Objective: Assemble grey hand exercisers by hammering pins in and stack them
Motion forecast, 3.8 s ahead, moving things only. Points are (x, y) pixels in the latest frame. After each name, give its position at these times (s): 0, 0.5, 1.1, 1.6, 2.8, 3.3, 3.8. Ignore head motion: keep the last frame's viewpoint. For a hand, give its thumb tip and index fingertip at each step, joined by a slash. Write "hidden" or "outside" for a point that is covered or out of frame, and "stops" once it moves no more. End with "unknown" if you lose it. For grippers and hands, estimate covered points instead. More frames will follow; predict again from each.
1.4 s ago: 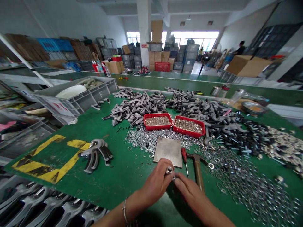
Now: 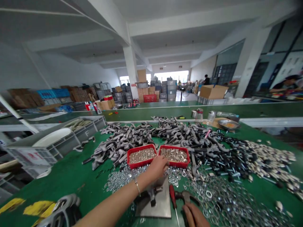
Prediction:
wooden-handled claw hammer: (188, 208) (189, 209) (190, 211) (184, 193) stops
left hand: (167, 169)/(167, 166) (170, 155)/(170, 152) (146, 173)/(146, 173) (151, 182)/(150, 185) (144, 156)/(145, 151) (174, 143)/(173, 142) (165, 137)/(166, 132)

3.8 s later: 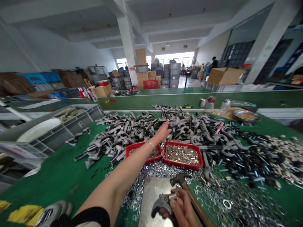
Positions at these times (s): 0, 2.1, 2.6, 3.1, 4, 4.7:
grey exerciser handle with spring: hidden outside (160, 204) stops
grey hooked exerciser handle: (171, 124) outside (152, 191) (152, 191) (152, 191) (159, 185)
wooden-handled claw hammer: (193, 199) (193, 199) (193, 199) (193, 199) hidden (186, 188)
left hand: (171, 132)/(172, 126) outside (170, 162)/(169, 163) (175, 150)/(175, 153) (135, 192)/(136, 191) (157, 191)/(155, 193)

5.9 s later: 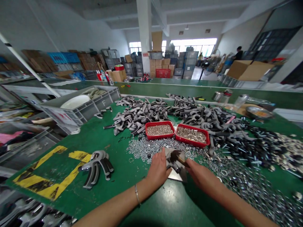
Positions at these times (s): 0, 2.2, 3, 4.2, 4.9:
grey exerciser handle with spring: (173, 166) (164, 169) (165, 169) (165, 169) (164, 166)
grey hooked exerciser handle: (168, 154) (171, 164) (174, 169) (174, 167) (173, 164)
wooden-handled claw hammer: (187, 165) (213, 168) stops
red-handled screwdriver: (191, 172) (191, 172) (197, 160) (176, 142) (192, 160)
left hand: (170, 168)/(166, 148) outside (169, 173)/(166, 161) (168, 171)/(166, 160) unknown
right hand: (188, 170)/(188, 172) (175, 173)/(175, 172) (197, 164)/(198, 165) (172, 150)/(174, 151) (164, 130)/(165, 131)

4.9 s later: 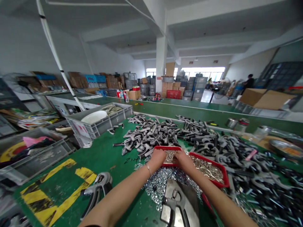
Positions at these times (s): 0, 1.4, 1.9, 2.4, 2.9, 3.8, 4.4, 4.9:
grey exerciser handle with spring: (171, 207) (172, 213) (172, 219) (173, 212) stops
grey hooked exerciser handle: (182, 206) (182, 215) (184, 214) (184, 212) stops
wooden-handled claw hammer: (236, 222) (236, 222) (236, 222) (235, 218) (206, 214) (206, 220) stops
right hand: (173, 159)/(174, 159) (180, 205)/(178, 207) (215, 221)/(209, 210) outside outside outside outside outside

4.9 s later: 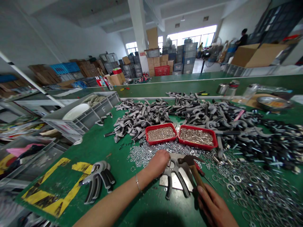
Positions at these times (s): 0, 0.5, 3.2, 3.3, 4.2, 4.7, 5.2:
grey exerciser handle with spring: (169, 176) (169, 176) (102, 177) stops
grey hooked exerciser handle: (179, 174) (179, 174) (109, 171) stops
wooden-handled claw hammer: (197, 177) (196, 166) (204, 190) stops
grey exerciser handle: hidden hidden (140, 175) (142, 173) (155, 187) (160, 192) (158, 184)
metal coil spring: hidden hidden hidden (215, 181) (170, 188) (176, 194) (183, 185)
left hand: (169, 158)/(169, 161) (167, 166)/(166, 161) (136, 172)/(143, 166) (137, 171)/(142, 168) (166, 187)/(167, 184) (173, 196)/(173, 194) (164, 191)/(163, 178)
right hand: (197, 188)/(196, 195) (199, 176)/(197, 177) unknown

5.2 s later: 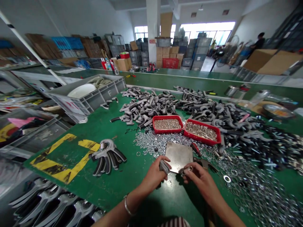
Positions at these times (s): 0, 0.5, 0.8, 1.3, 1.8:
grey exerciser handle: (164, 167) (169, 168) (157, 191) (129, 168) (162, 164)
metal coil spring: (188, 170) (179, 167) (159, 173) (127, 160) (161, 157)
black-knobbed adjusting screw: (156, 149) (156, 149) (156, 149) (152, 152) (169, 164)
left hand: (170, 173)/(169, 162) (173, 174)/(171, 166) (160, 179)/(163, 182) (133, 158)/(136, 164) (165, 158)/(165, 157)
right hand: (186, 170)/(185, 170) (175, 167)/(176, 167) (159, 163)/(159, 169) (149, 152)/(146, 151) (170, 166)/(171, 166)

